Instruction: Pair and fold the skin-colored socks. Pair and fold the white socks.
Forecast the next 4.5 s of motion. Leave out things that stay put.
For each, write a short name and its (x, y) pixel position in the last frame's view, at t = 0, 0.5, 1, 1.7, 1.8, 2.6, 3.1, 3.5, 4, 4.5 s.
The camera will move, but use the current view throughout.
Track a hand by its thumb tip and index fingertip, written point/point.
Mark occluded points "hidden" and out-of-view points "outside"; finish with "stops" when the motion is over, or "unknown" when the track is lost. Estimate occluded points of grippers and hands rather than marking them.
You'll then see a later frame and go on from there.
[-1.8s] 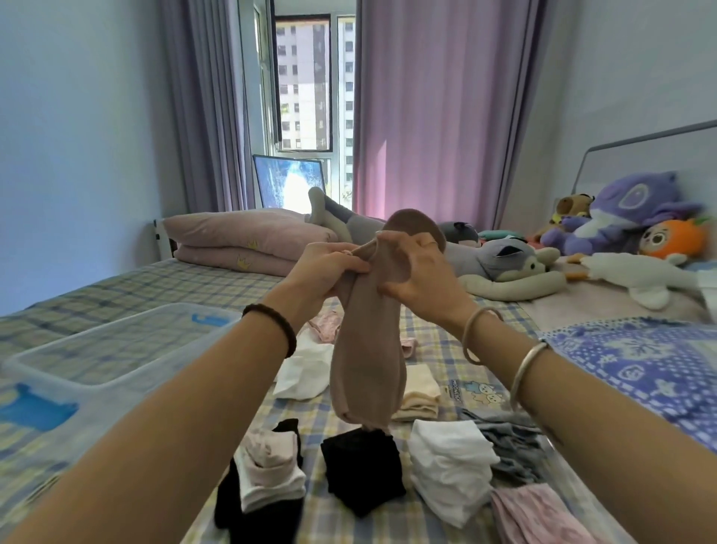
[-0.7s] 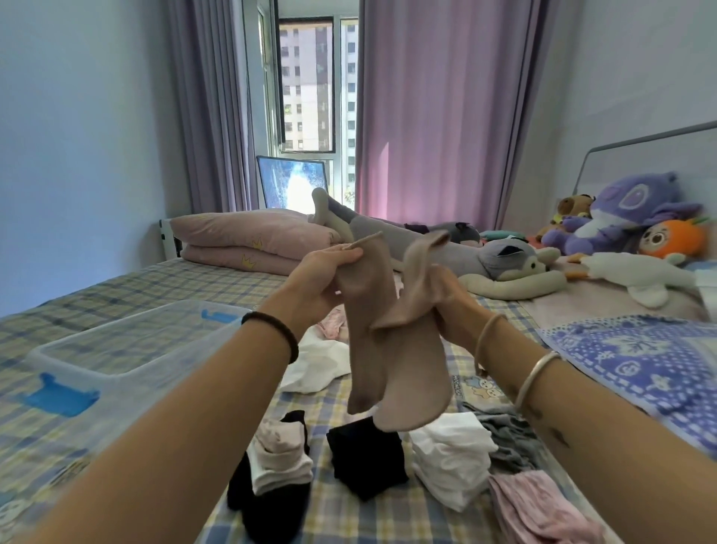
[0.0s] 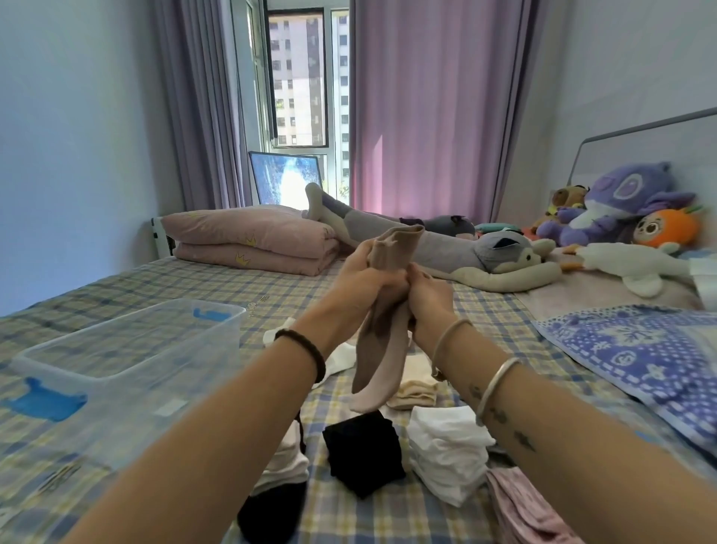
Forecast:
pair of skin-colored socks: (384, 320) (374, 336) (374, 348) (383, 340) (375, 335) (375, 356) (376, 352) (388, 330) (406, 360) (399, 361)
left hand: (400, 278)/(396, 249) (371, 283)/(380, 257) (357, 279)/(363, 239) (374, 267)/(384, 271) (374, 266)/(380, 268) (355, 292)/(346, 281) (371, 322)/(367, 319) (370, 302)/(366, 311) (397, 368)/(397, 364) (319, 360)/(317, 345)
right hand: (402, 261)/(392, 275) (379, 252)/(379, 249) (376, 274)/(390, 269) (386, 222)/(401, 230) (390, 221)/(405, 232) (376, 283)/(385, 268) (382, 325)/(382, 315) (387, 328)/(389, 338) (412, 369)/(427, 352) (359, 347)/(355, 340)

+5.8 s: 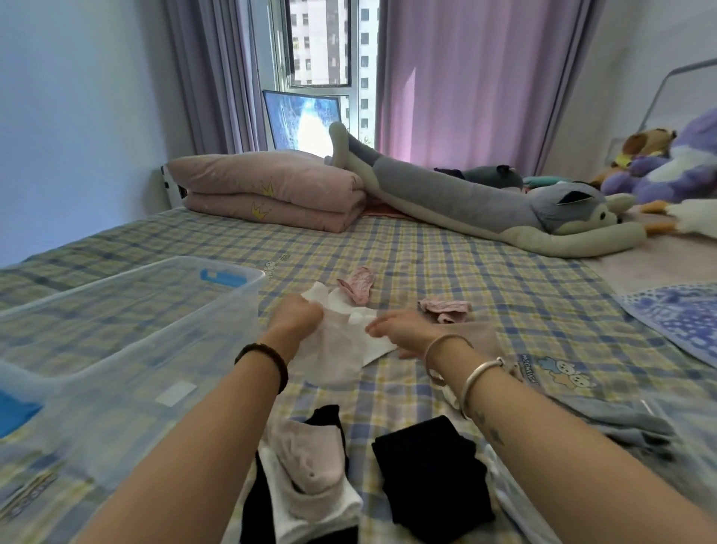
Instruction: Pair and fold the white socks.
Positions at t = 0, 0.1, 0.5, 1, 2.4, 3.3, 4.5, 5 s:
pair of white socks: (334, 345) (327, 354) (331, 347) (375, 307) (418, 360) (490, 352) (433, 358) (476, 334)
left hand: (314, 310)/(314, 310) (299, 314)/(296, 313) (289, 317)/(287, 309) (363, 265)/(368, 270) (439, 231)/(441, 268) (460, 241)/(479, 226) (431, 243)/(421, 244) (484, 314)/(475, 303)
right hand: (365, 331)/(364, 329) (356, 356)/(353, 349) (369, 311)/(372, 301) (390, 238)/(397, 222) (424, 259)/(479, 254) (460, 247)/(494, 241) (464, 333)/(445, 276) (498, 330)/(489, 311)

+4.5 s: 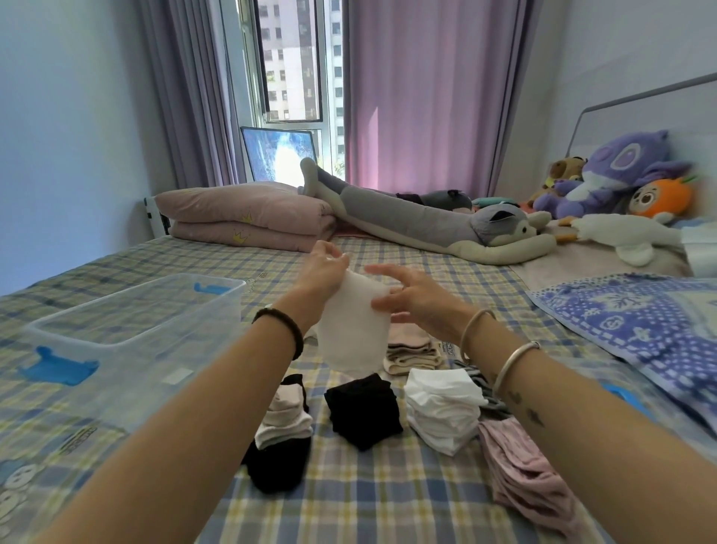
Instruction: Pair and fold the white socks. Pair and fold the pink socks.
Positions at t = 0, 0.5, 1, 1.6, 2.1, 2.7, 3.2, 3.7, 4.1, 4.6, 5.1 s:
pair of white socks: (354, 323) (384, 308) (437, 354) (435, 406) (440, 393) stops
pink sock: (325, 291) (325, 291) (325, 291) (325, 291) (325, 291) (325, 291) (328, 286) (342, 262) (356, 300) (405, 429) (375, 412)
pink sock: (394, 307) (394, 307) (394, 307) (394, 307) (394, 307) (383, 301) (374, 297) (376, 243) (379, 294) (419, 423) (384, 411)
left hand: (348, 250)/(343, 252) (382, 292)/(377, 286) (432, 330)/(426, 333) (433, 398)/(422, 406) (422, 364)/(417, 366) (346, 307)/(349, 302) (334, 304)/(332, 305) (332, 211)/(331, 210) (336, 243)/(360, 226) (401, 344)/(410, 335) (387, 335)/(384, 326)
right hand: (367, 303)/(359, 271) (392, 302)/(391, 292) (441, 331)/(441, 338) (433, 399)/(431, 376) (418, 362)/(416, 366) (367, 305)/(374, 308) (368, 300)/(376, 311) (368, 202)/(365, 202) (375, 240)/(361, 234) (406, 338)/(403, 338) (387, 357)/(380, 349)

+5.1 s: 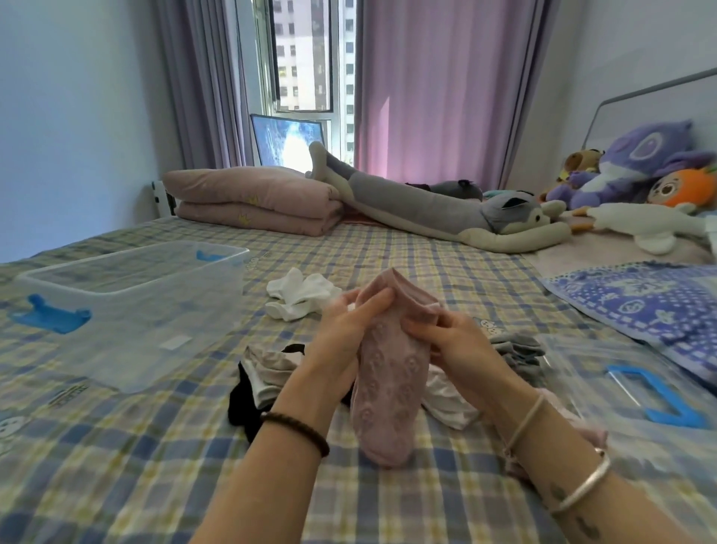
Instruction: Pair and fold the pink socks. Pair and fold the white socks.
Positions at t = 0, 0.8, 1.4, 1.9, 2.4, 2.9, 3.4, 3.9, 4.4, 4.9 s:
pink sock: (381, 370) (383, 342) (477, 357) (565, 409) (550, 436) (547, 413) hidden hidden hidden hidden
pink sock: (391, 368) (389, 340) (484, 341) (563, 403) (546, 430) (547, 409) hidden hidden hidden hidden
pair of white socks: (298, 296) (298, 296) (298, 296) (298, 296) (298, 296) (298, 296) (298, 296) (299, 296) (320, 272) (327, 264)
left hand: (397, 290)/(393, 286) (383, 318)/(362, 278) (464, 293)/(481, 302) (544, 381)/(548, 374) (531, 412)/(514, 416) (421, 300)/(417, 294) (293, 289)/(293, 282) (291, 310)/(291, 314) (290, 258)/(283, 241) (311, 245)/(324, 242)
right hand: (395, 316)/(389, 306) (378, 329)/(377, 289) (478, 302)/(454, 318) (546, 389)/(545, 393) (525, 414)/(548, 433) (460, 275)/(478, 289) (313, 289)/(314, 294) (308, 298)/(312, 300) (333, 213)/(336, 218) (366, 193)/(354, 198)

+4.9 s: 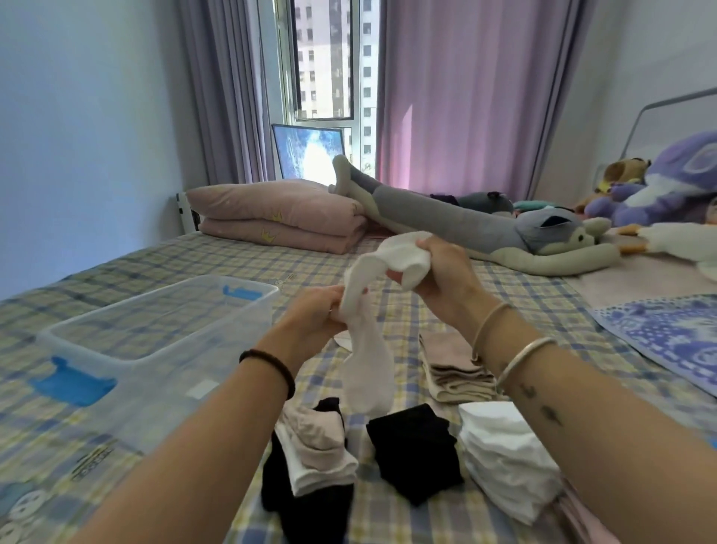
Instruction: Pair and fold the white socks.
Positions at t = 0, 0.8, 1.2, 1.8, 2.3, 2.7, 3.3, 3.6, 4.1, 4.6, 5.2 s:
pair of white socks: (370, 320) (379, 341) (385, 340) (383, 339) (369, 333) (380, 327) (408, 321) (416, 330) (420, 341) (499, 367) (510, 444)
left hand: (350, 295)/(366, 294) (364, 295)/(372, 283) (350, 280)/(346, 282) (359, 297)/(382, 276) (369, 290)/(380, 258) (383, 270)/(383, 267) (376, 262)/(381, 263) (403, 279)/(401, 291) (414, 324)/(410, 299) (473, 341)/(475, 355) (505, 418)/(487, 422)
right hand: (414, 240)/(400, 246) (388, 273)/(399, 273) (398, 262)/(404, 261) (380, 264)/(381, 254) (393, 279)/(411, 274) (393, 254)/(390, 271) (393, 300)/(383, 301) (412, 281)/(416, 277) (424, 332)/(420, 315) (495, 351)/(495, 360) (504, 408)/(495, 404)

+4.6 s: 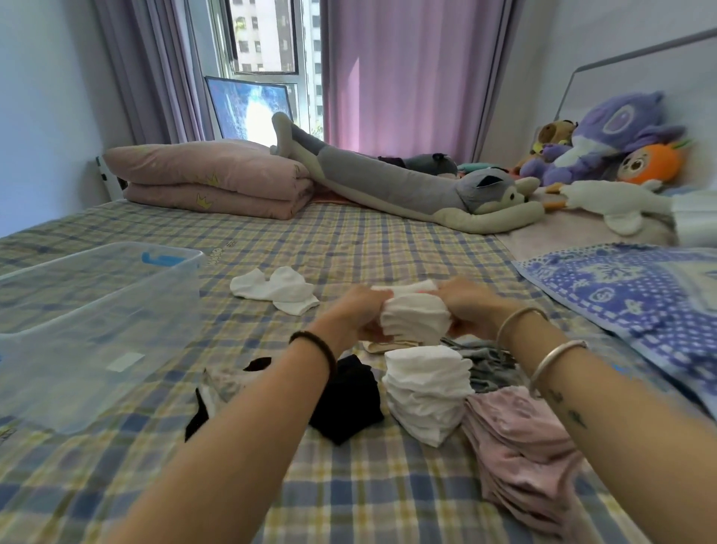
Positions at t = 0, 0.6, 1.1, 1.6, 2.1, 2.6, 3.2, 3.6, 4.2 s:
pair of white socks: (413, 314) (422, 382) (422, 406) (412, 373) stops
pair of white socks: (276, 288) (276, 288) (276, 288) (276, 288) (256, 273) (258, 281) (298, 313) (371, 442) (346, 440)
left hand: (393, 293)/(397, 306) (422, 360)/(408, 366) (425, 395)/(422, 378) (300, 290)/(301, 289) (278, 309)/(272, 278) (271, 294)/(273, 305) (331, 251)/(322, 252) (341, 379)/(355, 338) (310, 304)/(339, 301)
right hand: (414, 301)/(414, 309) (422, 352)/(416, 350) (408, 378)/(413, 363) (302, 292)/(294, 282) (282, 312)/(282, 283) (286, 280)/(298, 294) (338, 242)/(343, 228) (405, 295)/(395, 298) (382, 304)/(384, 311)

